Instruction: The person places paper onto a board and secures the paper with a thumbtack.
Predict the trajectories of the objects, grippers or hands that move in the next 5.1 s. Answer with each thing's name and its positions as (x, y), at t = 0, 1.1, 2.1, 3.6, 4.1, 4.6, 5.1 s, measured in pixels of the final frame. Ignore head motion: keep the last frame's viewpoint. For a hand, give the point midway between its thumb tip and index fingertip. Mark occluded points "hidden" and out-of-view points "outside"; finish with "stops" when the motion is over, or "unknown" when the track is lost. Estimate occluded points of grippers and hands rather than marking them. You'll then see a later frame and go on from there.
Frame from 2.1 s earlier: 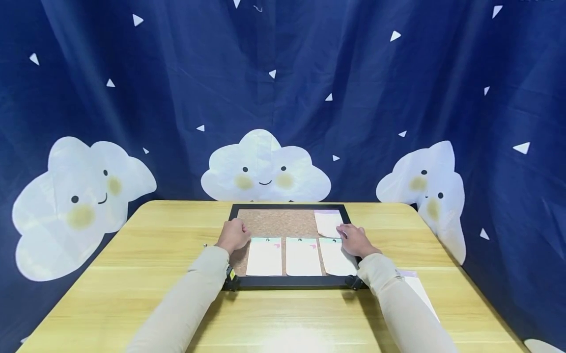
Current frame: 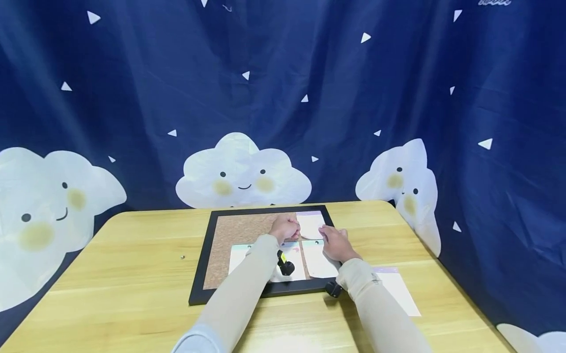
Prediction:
small metal thumbtack: (299, 228) hidden hidden (311, 214) stops
left hand: (298, 228) (308, 219) (308, 222) (284, 213) (256, 234) (225, 288) (224, 306)

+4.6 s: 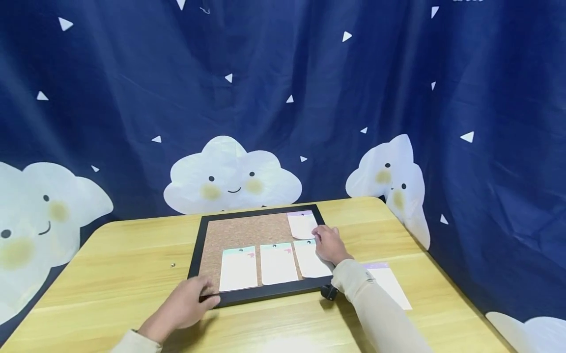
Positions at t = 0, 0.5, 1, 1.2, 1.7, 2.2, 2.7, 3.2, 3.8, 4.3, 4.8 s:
white note paper with purple header: (387, 284) (387, 284) (387, 284) (387, 284) (386, 290) (380, 286) (380, 282) (364, 269) (354, 252) (342, 247) (330, 244)
left hand: (215, 294) (215, 313) stops
right hand: (313, 236) (320, 238) (356, 258) (372, 273) (385, 285) (384, 282) (383, 278) (375, 265) (363, 251) (352, 247) (340, 244)

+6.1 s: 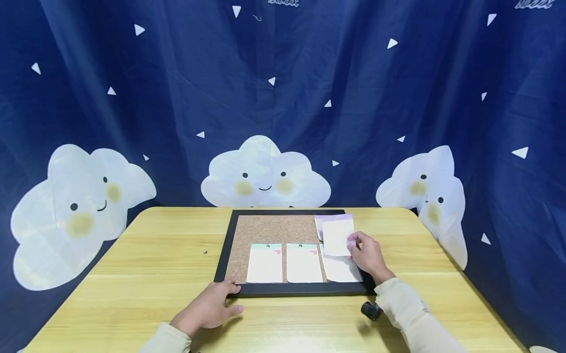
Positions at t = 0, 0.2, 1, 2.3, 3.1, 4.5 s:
white note paper with purple header: (338, 236) (335, 233) (320, 230) (302, 228) stops
right hand: (348, 243) (345, 241) (330, 237) (310, 233) (308, 237) (307, 238)

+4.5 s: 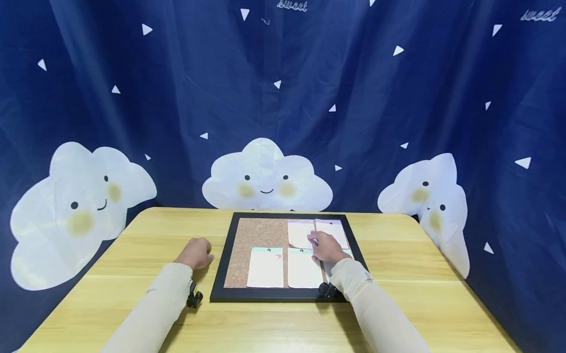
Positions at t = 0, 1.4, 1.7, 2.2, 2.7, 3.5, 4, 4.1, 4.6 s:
small metal thumbtack: hidden (222, 240) (232, 237) (256, 233) (277, 226) hidden hidden hidden hidden
left hand: (206, 258) (218, 242) (229, 237) (253, 233) (275, 226) (296, 224) (301, 224) (301, 224) unknown

